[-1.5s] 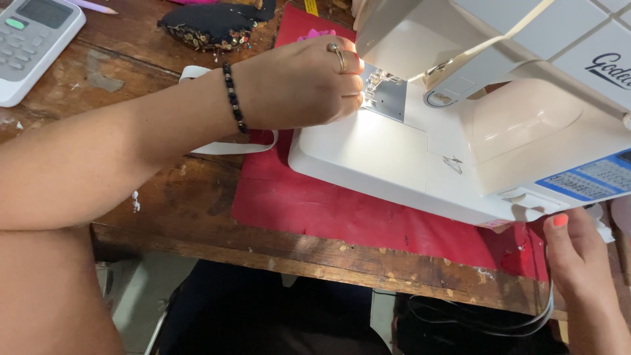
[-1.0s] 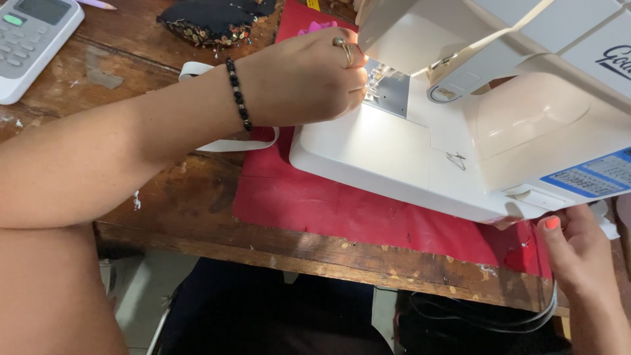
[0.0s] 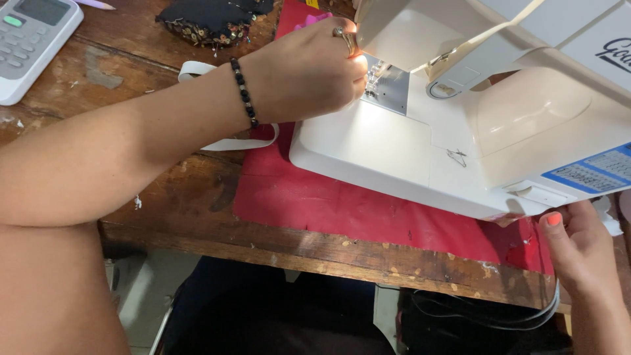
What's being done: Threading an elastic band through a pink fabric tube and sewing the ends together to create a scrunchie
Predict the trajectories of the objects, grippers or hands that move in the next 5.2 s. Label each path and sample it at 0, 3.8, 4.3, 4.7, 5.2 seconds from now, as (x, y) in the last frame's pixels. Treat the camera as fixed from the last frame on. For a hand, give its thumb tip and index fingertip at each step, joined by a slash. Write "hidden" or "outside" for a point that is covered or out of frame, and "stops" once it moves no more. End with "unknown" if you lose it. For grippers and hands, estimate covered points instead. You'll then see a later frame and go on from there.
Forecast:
pink fabric scrunchie with white elastic: (314, 21) (228, 181) (234, 199) (238, 209) (237, 220)
left hand: (336, 59)/(322, 85) (300, 157)/(282, 171) (293, 170)/(298, 178) (303, 171)/(298, 183) (304, 185)/(301, 199)

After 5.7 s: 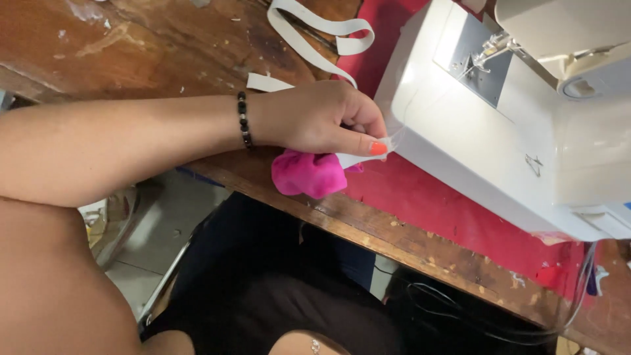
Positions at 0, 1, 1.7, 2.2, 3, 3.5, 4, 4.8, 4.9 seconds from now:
pink fabric scrunchie with white elastic: (311, 173) (309, 180) (307, 180) (374, 225) (394, 217) (407, 227) (426, 237) (436, 251) (430, 241)
metal scissors: (544, 291) (398, 192) (438, 216) (478, 227) stops
left hand: (377, 148)/(379, 155) (379, 142)/(368, 157) (379, 151)/(376, 161) (424, 194)/(440, 197) (402, 222)/(434, 190) (390, 230)/(386, 243) (411, 229)/(397, 239) (414, 235)/(426, 240) (422, 236)/(418, 236)

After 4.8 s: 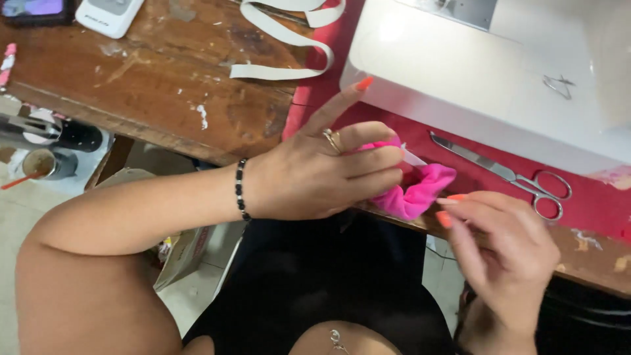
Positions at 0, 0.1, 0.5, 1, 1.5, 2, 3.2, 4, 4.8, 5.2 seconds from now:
pink fabric scrunchie with white elastic: (409, 184) (408, 178) (422, 180) (405, 254) (391, 306) (373, 291) (385, 295) (390, 281) (390, 256) (392, 256)
left hand: (384, 171)/(396, 174) (390, 169)/(389, 172) (400, 169)/(371, 171) (407, 279)/(425, 250) (358, 322)/(380, 285) (365, 312)/(373, 278) (373, 293)/(387, 289) (379, 282)/(394, 286) (397, 259)/(397, 245) (392, 264)/(404, 252)
right hand: (442, 210)/(448, 197) (408, 215)/(416, 194) (454, 197)/(457, 205) (416, 278)/(438, 248) (449, 314)/(462, 325) (385, 302)/(405, 292) (408, 316)/(428, 284) (396, 284)/(409, 260) (399, 267)/(406, 258) (404, 268)/(411, 262)

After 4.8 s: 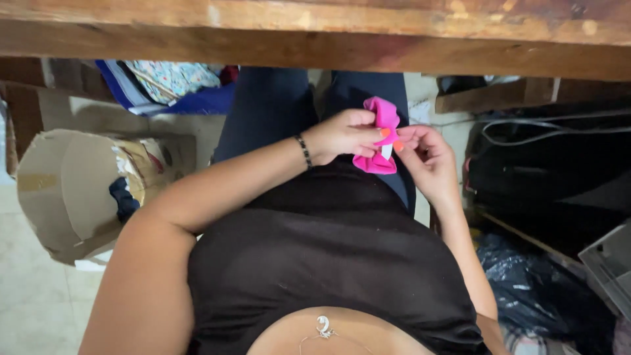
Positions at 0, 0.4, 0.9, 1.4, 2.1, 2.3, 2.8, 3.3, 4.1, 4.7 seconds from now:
left hand: (390, 136)/(387, 122) (384, 143)/(396, 121) (383, 142)/(385, 139) (378, 139)/(375, 138) (380, 145)/(382, 133) (381, 142)/(385, 130) (385, 148)/(394, 134) (379, 143)/(381, 132) (377, 163)/(385, 153) (372, 156)/(376, 154)
right hand: (394, 145)/(401, 131) (401, 144)/(408, 134) (400, 144)/(403, 136) (392, 140)/(400, 140) (401, 136)/(405, 137) (392, 139)/(398, 133) (393, 139)/(400, 134) (394, 139)/(402, 140) (401, 138)/(412, 137) (375, 173)/(379, 157)

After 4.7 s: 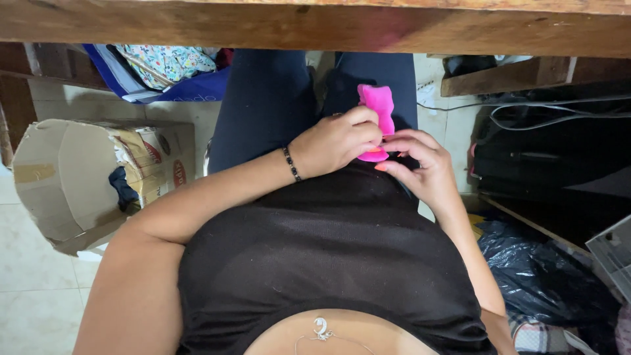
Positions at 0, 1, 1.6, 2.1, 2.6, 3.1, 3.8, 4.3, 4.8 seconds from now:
pink fabric scrunchie with white elastic: (378, 116) (372, 128) (366, 124) (381, 134) (375, 136) (390, 141) (395, 146) (394, 146) (390, 150)
left hand: (374, 145)/(379, 143) (369, 138)/(369, 136) (365, 128)/(367, 120) (370, 162)/(384, 127) (371, 158)/(380, 126) (382, 155)/(398, 108) (380, 135)/(396, 116) (381, 134)/(401, 108) (385, 144)/(402, 115)
right hand: (376, 163)/(382, 146) (387, 146)/(379, 146) (374, 143)/(379, 140) (419, 133)/(421, 126) (375, 141)/(384, 134) (402, 166)/(422, 137) (409, 126)/(414, 126) (404, 134)/(414, 125) (393, 150)/(396, 141)

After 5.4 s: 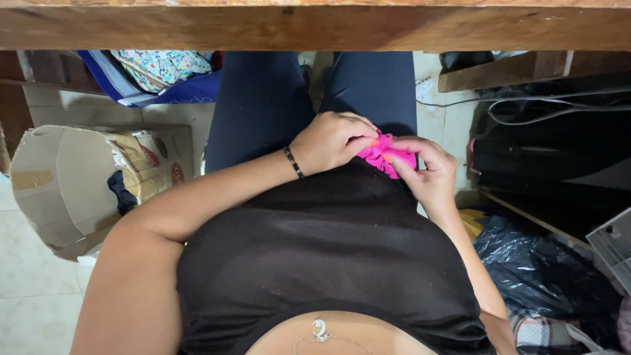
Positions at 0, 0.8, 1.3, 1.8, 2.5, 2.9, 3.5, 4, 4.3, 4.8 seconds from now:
pink fabric scrunchie with white elastic: (385, 155) (384, 154) (382, 155) (386, 154) (387, 147) (387, 150) (378, 152) (387, 148) (392, 142) (388, 143)
left hand: (374, 140)/(377, 140) (377, 140)/(376, 141) (379, 139)/(380, 138) (378, 146)/(387, 136) (381, 136)/(394, 122) (380, 142)/(389, 123) (383, 144)/(388, 129) (392, 137)/(401, 107) (383, 133)/(391, 109) (392, 129)/(394, 118)
right hand: (383, 156)/(390, 142) (388, 147)/(390, 139) (386, 141)/(392, 138) (384, 137)/(396, 135) (389, 137)/(402, 125) (393, 147)/(396, 132) (387, 145)/(379, 139) (398, 132)/(400, 118) (402, 145)/(413, 110) (393, 137)/(405, 118)

